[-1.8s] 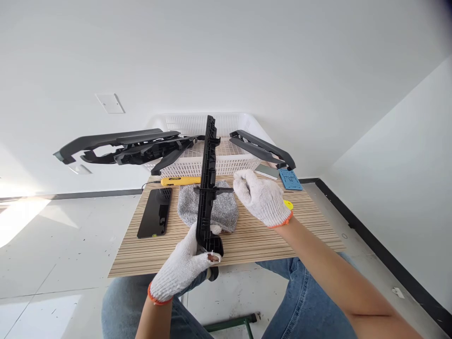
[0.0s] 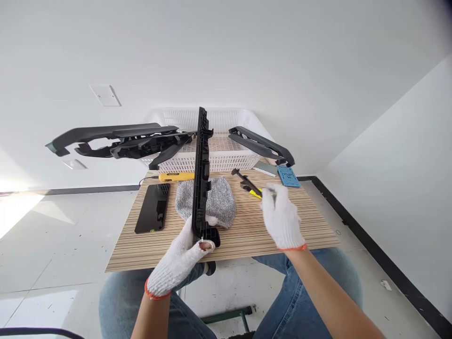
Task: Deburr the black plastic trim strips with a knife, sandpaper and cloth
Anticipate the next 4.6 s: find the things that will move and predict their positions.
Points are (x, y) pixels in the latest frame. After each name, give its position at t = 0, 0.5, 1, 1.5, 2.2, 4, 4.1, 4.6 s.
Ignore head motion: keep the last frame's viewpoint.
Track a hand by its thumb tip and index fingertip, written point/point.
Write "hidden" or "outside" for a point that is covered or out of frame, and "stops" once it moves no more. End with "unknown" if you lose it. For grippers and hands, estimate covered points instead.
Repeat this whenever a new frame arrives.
long black plastic trim strip: (201, 178) (204, 174) (212, 161) (221, 166) (207, 156) (211, 164) stops
black caliper: (254, 188) (240, 202) stops
bright yellow utility knife: (257, 194) (264, 192) (257, 209) (246, 232) (252, 234) (251, 226) stops
left hand: (210, 237)/(213, 222) (216, 228)/(205, 204) (212, 209)/(205, 205) (211, 215)/(208, 204) (206, 224)/(201, 202) (214, 224)/(211, 210) (214, 225)/(212, 209) (218, 221)/(217, 214)
right hand: (263, 191)/(262, 190) (270, 198)/(267, 187) unknown

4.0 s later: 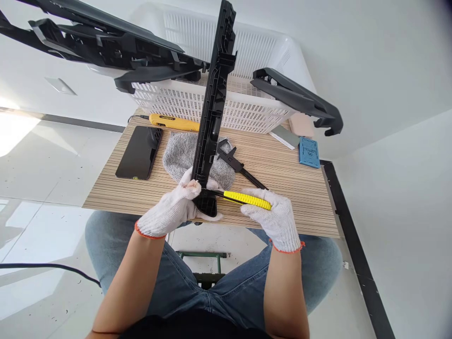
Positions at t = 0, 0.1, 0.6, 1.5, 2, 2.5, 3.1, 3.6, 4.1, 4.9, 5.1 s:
long black plastic trim strip: (213, 106) (213, 106) (211, 105) (200, 98) (199, 97) (200, 98) (201, 99) (205, 100) (207, 102) stops
bright yellow utility knife: (244, 198) (245, 198) (247, 199) (253, 194) (243, 205) (251, 200) (252, 212) (256, 200) stops
left hand: (200, 186)/(202, 171) (200, 188)/(203, 169) (205, 185)/(207, 176) (218, 201)/(206, 181) (191, 167)/(199, 173) unknown
right hand: (236, 208)/(237, 194) (237, 209)/(238, 195) (239, 210)/(239, 196) (251, 201)/(246, 192) (242, 212)/(241, 200) (246, 213)/(246, 201) (247, 214)/(247, 203) (250, 210)/(249, 199) (250, 211)/(250, 200) stops

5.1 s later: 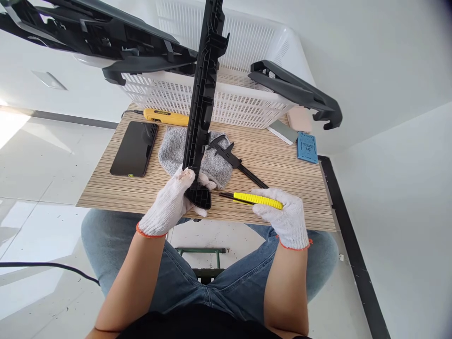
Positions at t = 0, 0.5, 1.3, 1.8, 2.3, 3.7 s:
long black plastic trim strip: (203, 94) (214, 96) (212, 97) (210, 98) (209, 97) (204, 97)
bright yellow utility knife: (254, 199) (249, 208) (249, 190) (250, 196) (245, 208) (250, 205)
left hand: (202, 168)/(204, 179) (200, 167)/(207, 181) (192, 160)/(213, 170) (186, 156)/(214, 170) (187, 157)/(212, 166) (195, 160)/(210, 166)

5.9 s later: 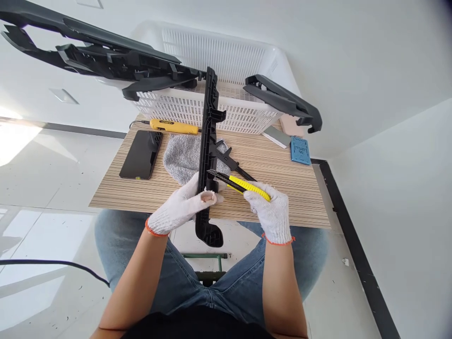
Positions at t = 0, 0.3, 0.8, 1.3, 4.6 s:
bright yellow utility knife: (245, 186) (250, 196) (239, 201) (244, 192) (234, 195)
left hand: (214, 192)/(214, 190) (210, 182)/(203, 195) unknown
right hand: (242, 192)/(241, 185) (243, 201)/(240, 194) (235, 208)/(235, 198) (238, 199)/(239, 190) (232, 200)/(232, 192)

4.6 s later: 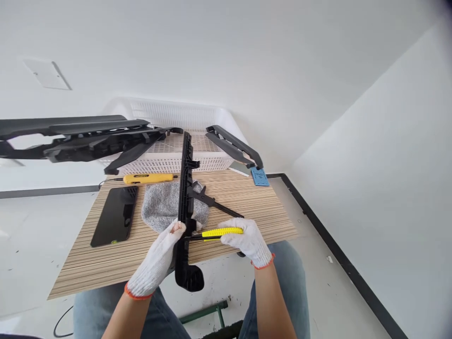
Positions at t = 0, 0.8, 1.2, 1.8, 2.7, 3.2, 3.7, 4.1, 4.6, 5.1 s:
bright yellow utility knife: (218, 233) (219, 235) (221, 224) (222, 231) (223, 229) (223, 226) (223, 224) (223, 225) (224, 232) (221, 228)
right hand: (218, 238)/(216, 229) (219, 242)/(217, 232) (222, 233)/(221, 226) (219, 239)/(217, 229) (223, 237)/(221, 228) (225, 232)/(223, 227) (224, 231)/(223, 225) (225, 232)/(223, 224) (224, 239)/(221, 230) (222, 236)/(220, 225)

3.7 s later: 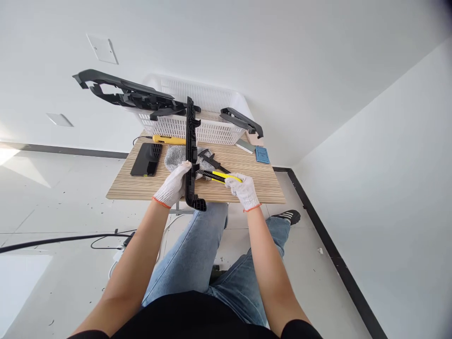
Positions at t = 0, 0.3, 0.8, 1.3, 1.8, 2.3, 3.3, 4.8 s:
long black plastic trim strip: (191, 153) (190, 152) (192, 149) (196, 152) (196, 154) (196, 153) (199, 155) (200, 164)
left hand: (194, 161)/(192, 164) (194, 162)/(192, 164) (197, 164)/(195, 165) (198, 166)/(197, 170) (197, 165)/(200, 170) (197, 166)/(201, 170) (199, 167)/(198, 174) (202, 170)/(203, 178)

